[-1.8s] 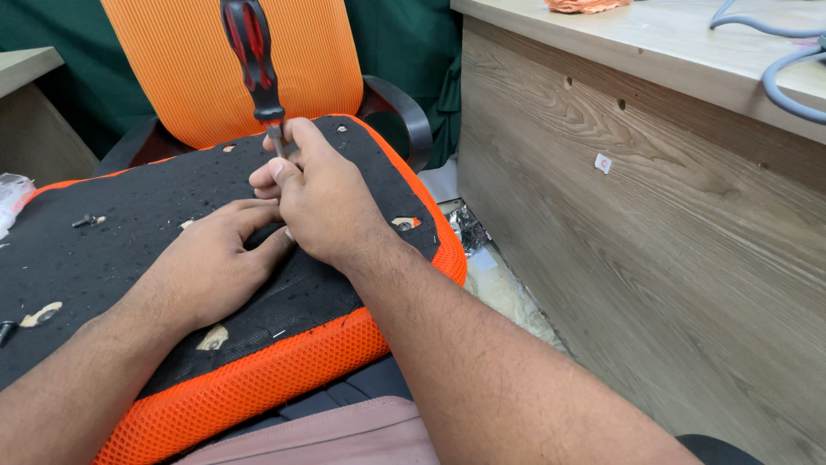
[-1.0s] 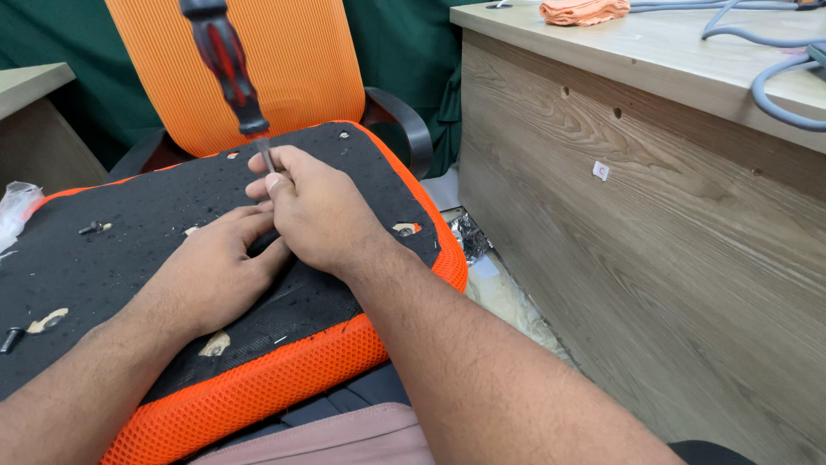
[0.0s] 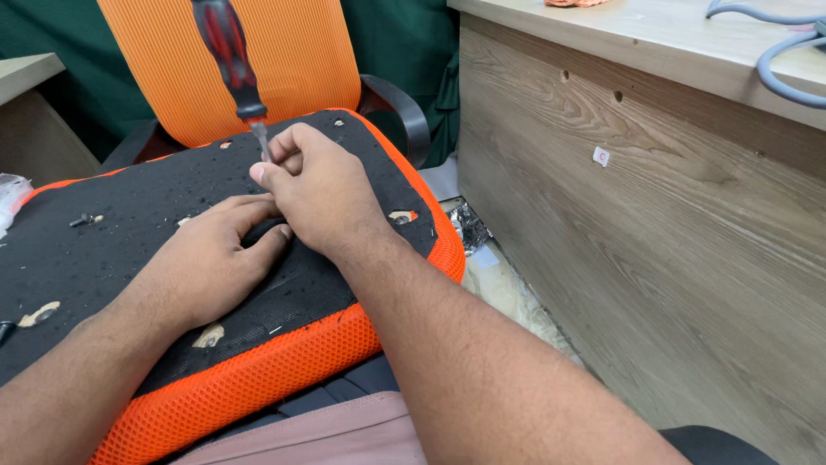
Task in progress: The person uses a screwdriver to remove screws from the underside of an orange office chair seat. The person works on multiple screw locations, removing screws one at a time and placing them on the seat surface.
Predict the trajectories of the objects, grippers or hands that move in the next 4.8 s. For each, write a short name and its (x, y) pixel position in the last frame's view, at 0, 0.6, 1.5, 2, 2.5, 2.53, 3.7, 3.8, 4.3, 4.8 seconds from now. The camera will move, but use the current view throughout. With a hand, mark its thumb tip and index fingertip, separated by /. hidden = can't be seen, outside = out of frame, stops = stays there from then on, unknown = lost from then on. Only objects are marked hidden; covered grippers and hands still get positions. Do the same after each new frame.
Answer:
red and black screwdriver: (245, 93) (278, 88) (248, 90) (243, 96) (263, 92) (264, 92) (250, 97) (257, 97) (270, 96) (282, 94)
right hand: (266, 171)/(273, 165) (275, 160)/(268, 154) (261, 159)/(268, 161) (266, 173)/(278, 171) (270, 166)/(270, 168) (270, 164)/(267, 164) (269, 170)/(276, 163) (272, 174)/(283, 169) (272, 169)/(278, 175) (281, 160)/(279, 166)

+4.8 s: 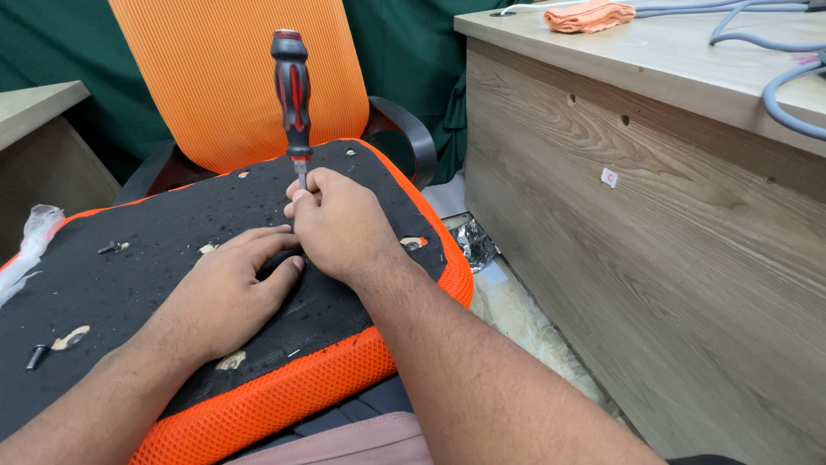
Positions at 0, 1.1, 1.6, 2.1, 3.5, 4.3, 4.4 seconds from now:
red and black screwdriver: (298, 132) (288, 137) (284, 138) (272, 141) (261, 142) (272, 140) (268, 137)
right hand: (296, 193)/(294, 197) (291, 207)/(305, 210) (280, 195)/(280, 195) (283, 207)/(288, 202) (285, 204)/(286, 195) (275, 162)/(280, 147) (271, 160)/(280, 147)

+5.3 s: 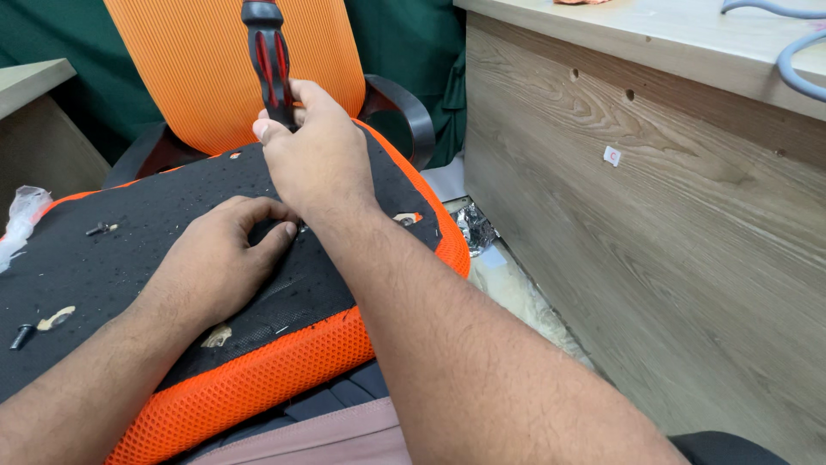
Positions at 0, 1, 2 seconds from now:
red and black screwdriver: (279, 101) (260, 102) (249, 114)
left hand: (295, 230)/(288, 224) (290, 235)/(288, 227) (297, 232)/(281, 239)
right hand: (263, 125)/(278, 96) (249, 128)/(252, 105) (242, 144)/(244, 138)

